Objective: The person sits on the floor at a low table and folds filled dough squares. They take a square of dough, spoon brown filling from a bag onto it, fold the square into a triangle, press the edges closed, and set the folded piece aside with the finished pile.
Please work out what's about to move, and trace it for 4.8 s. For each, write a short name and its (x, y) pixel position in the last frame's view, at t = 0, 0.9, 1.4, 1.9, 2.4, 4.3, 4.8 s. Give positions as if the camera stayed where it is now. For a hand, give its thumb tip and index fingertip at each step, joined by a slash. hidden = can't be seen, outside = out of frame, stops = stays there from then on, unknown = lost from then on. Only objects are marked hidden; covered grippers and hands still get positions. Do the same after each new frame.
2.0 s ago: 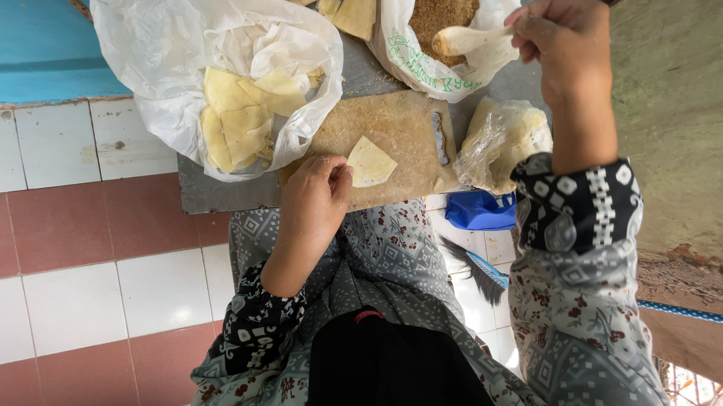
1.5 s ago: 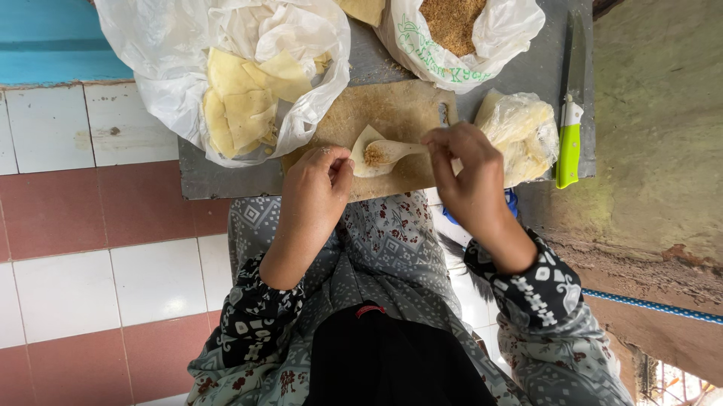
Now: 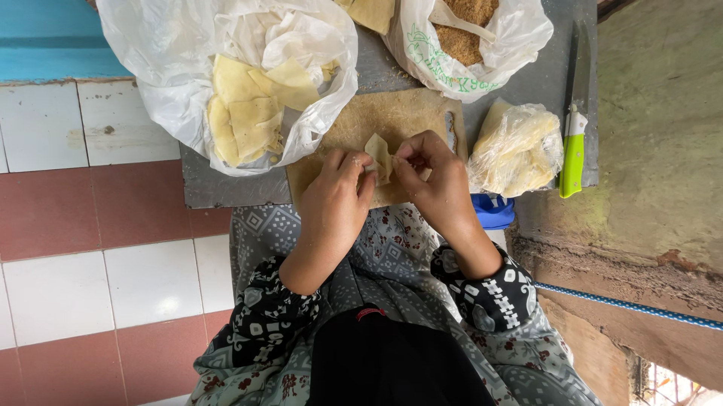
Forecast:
triangular dough wrapper: (293, 83) (293, 83) (293, 83) (293, 83) (293, 83) (293, 83) (319, 91)
left hand: (373, 173)/(365, 164) (374, 181)/(374, 164) (371, 159)/(365, 153) (372, 166)/(365, 160) (371, 155)/(368, 149) (255, 87)/(233, 57) (295, 85)/(266, 50)
right hand: (401, 161)/(405, 155) (400, 193)/(387, 168) (386, 159)/(391, 157) (381, 163)/(381, 156) (381, 159)/(384, 150) outside (335, 89)/(341, 59)

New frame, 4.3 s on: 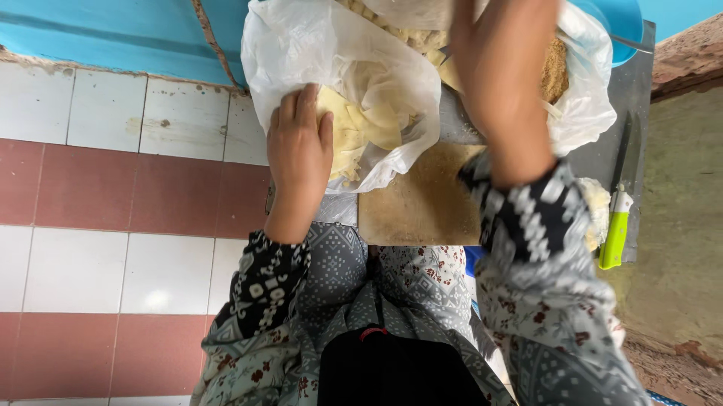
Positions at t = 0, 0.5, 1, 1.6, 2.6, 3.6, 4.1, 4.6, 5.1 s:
pale plastic spoon: (532, 98) (532, 98) (532, 98) (532, 98) (532, 98) (511, 92) (528, 95) (525, 151) (442, 215)
triangular dough wrapper: (380, 124) (399, 133) (446, 226) (459, 205) (423, 210) (438, 200) (438, 200) (438, 200) (426, 203)
left hand: (326, 115)/(315, 87) (370, 121)/(355, 89) (434, 225)/(431, 213) (436, 187)/(433, 178) (398, 204)/(387, 194) (411, 191)/(407, 189) (402, 203)/(397, 194) (386, 205)/(382, 194) (394, 206)/(392, 193)
right hand: (471, 5)/outside (401, 131)/(414, 106) (435, 229)/(455, 192) (533, 279)/(542, 240) (457, 215)/(438, 177) (527, 106)/(525, 105) (556, 92)/(559, 88) (571, 162)/(563, 156) (459, 244)/(455, 232)

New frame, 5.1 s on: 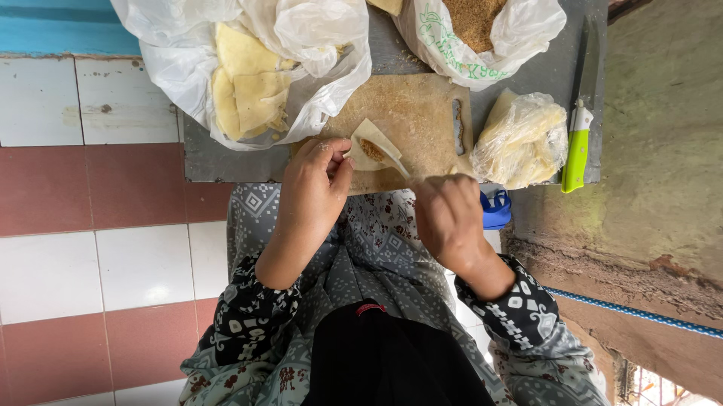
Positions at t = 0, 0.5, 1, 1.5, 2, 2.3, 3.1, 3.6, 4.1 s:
pale plastic spoon: (390, 158) (387, 162) (473, 13) hidden hidden hidden hidden hidden hidden
left hand: (350, 160)/(346, 146) (355, 160)/(350, 145) (356, 157)/(358, 145) (363, 164)/(355, 154) (367, 163)/(361, 144) (371, 163)/(369, 153) (367, 152)/(359, 149) (362, 154)/(351, 152) (354, 163)/(358, 149)
right hand: (423, 189)/(415, 177) (417, 220)/(405, 201) (509, 39)/(503, 4) (393, 161)/(402, 155) (382, 158)/(388, 142) (394, 176)/(383, 155) (383, 165)/(379, 155) (379, 157)/(382, 153) (372, 161)/(375, 149)

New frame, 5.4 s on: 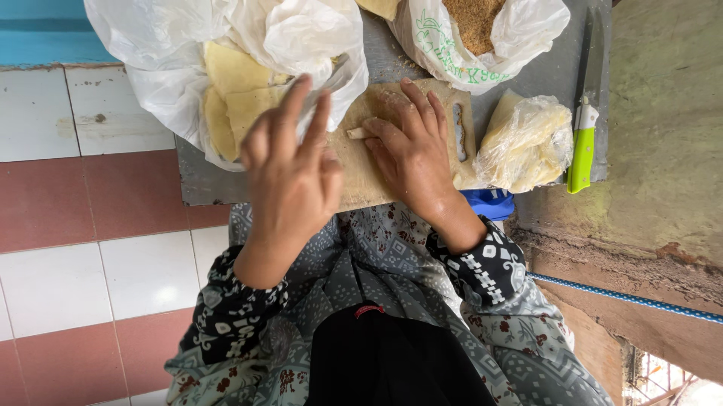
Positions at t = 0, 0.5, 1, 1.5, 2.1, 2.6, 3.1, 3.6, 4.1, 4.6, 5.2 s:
triangular dough wrapper: (361, 133) outside hidden hidden hidden hidden hidden hidden hidden hidden hidden
triangular dough wrapper: hidden hidden hidden (265, 112) (352, 147) (406, 153) (374, 152) stops
thin torn dough scrap: hidden hidden hidden hidden hidden (385, 189) (380, 186) (364, 169) (372, 167) (372, 167) hidden
small rounded dough piece: hidden hidden hidden hidden hidden hidden hidden hidden hidden (242, 116) (210, 75)
left hand: (323, 143)/(317, 92) (262, 157)/(257, 105) (243, 148)/(241, 128) (220, 122)/(229, 121) (335, 152)/(341, 142) (379, 152)/(377, 144) (346, 148)/(344, 146) (366, 173)/(366, 148) (359, 167)/(356, 153) (239, 127)/(229, 114) (206, 84)/(206, 83)
right hand: (369, 143)/(370, 124) outside outside (271, 103)/(264, 92) (356, 163)/(365, 122) (415, 160)/(423, 136) (381, 207)/(379, 189) (377, 170)/(369, 159) (400, 157)/(407, 141) (388, 170)/(391, 153) (343, 144)/(342, 119)

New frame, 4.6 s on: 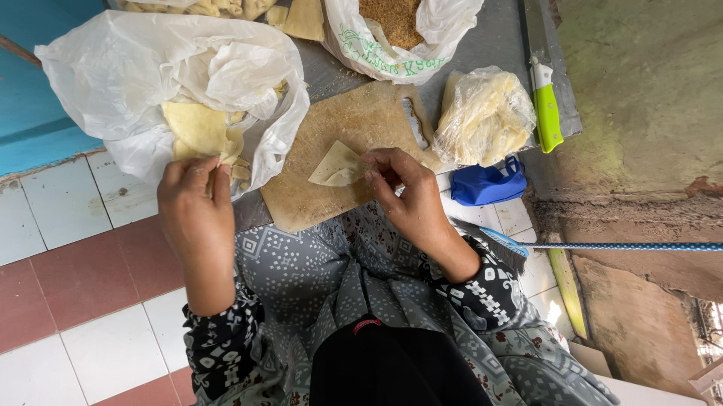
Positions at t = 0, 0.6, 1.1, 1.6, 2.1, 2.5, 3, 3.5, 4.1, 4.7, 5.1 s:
thin torn dough scrap: (342, 177) hidden hidden (328, 181) (342, 178) (210, 133) hidden hidden hidden hidden hidden
small rounded dough piece: (227, 159) (182, 133) (293, 166) (227, 181) (183, 219) (250, 203) (334, 196) (342, 183) (334, 170) (341, 172) (341, 172)
left hand: (226, 169)/(216, 160) (182, 139)/(183, 138) (294, 162)/(300, 162) (235, 185)/(223, 175) (192, 219)/(183, 213) (252, 207)/(244, 195) (334, 196)/(330, 187) (338, 184)/(332, 178) (321, 174)/(313, 160) (300, 181)/(287, 152) (303, 181)/(283, 149)
right hand: (370, 175)/(369, 158) (317, 161)/(309, 138) (322, 166)/(313, 155) (332, 209)/(325, 191) (351, 178)/(344, 165) (246, 142)/(233, 129) (344, 186)/(337, 181) (356, 181)/(348, 166) (401, 187)/(400, 172) (495, 180)/(492, 148) (511, 189)/(501, 159)

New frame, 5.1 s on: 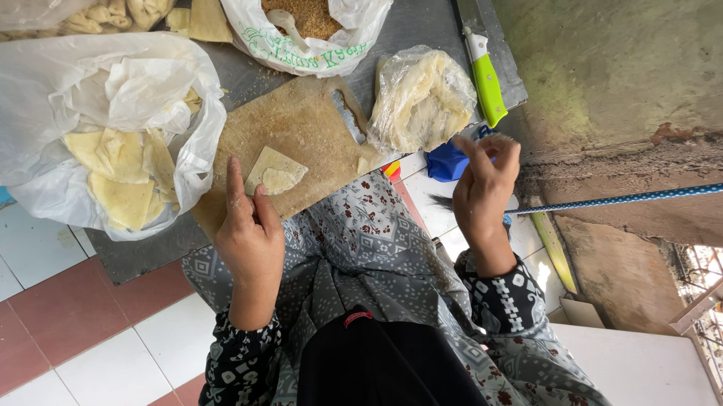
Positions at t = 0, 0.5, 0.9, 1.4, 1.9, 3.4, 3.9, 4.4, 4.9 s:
pale plastic spoon: (288, 28) (288, 28) (288, 28) (288, 28) (288, 7) outside (347, 13) (306, 156) (286, 167)
left hand: (257, 188)/(228, 159) (285, 186)/(275, 167) (303, 197)/(293, 174) (295, 201)/(287, 176) (266, 192)/(256, 177) (273, 185)/(258, 169) (273, 183)/(259, 166) (284, 178)/(267, 161) (287, 178)/(267, 157)
right hand: (473, 165)/(458, 135) (434, 168)/(408, 150) (328, 159)/(283, 136) (370, 43)/(363, 33) (332, 14)/(319, 9) outside outside (371, 125)/(365, 123) (358, 151)/(352, 144)

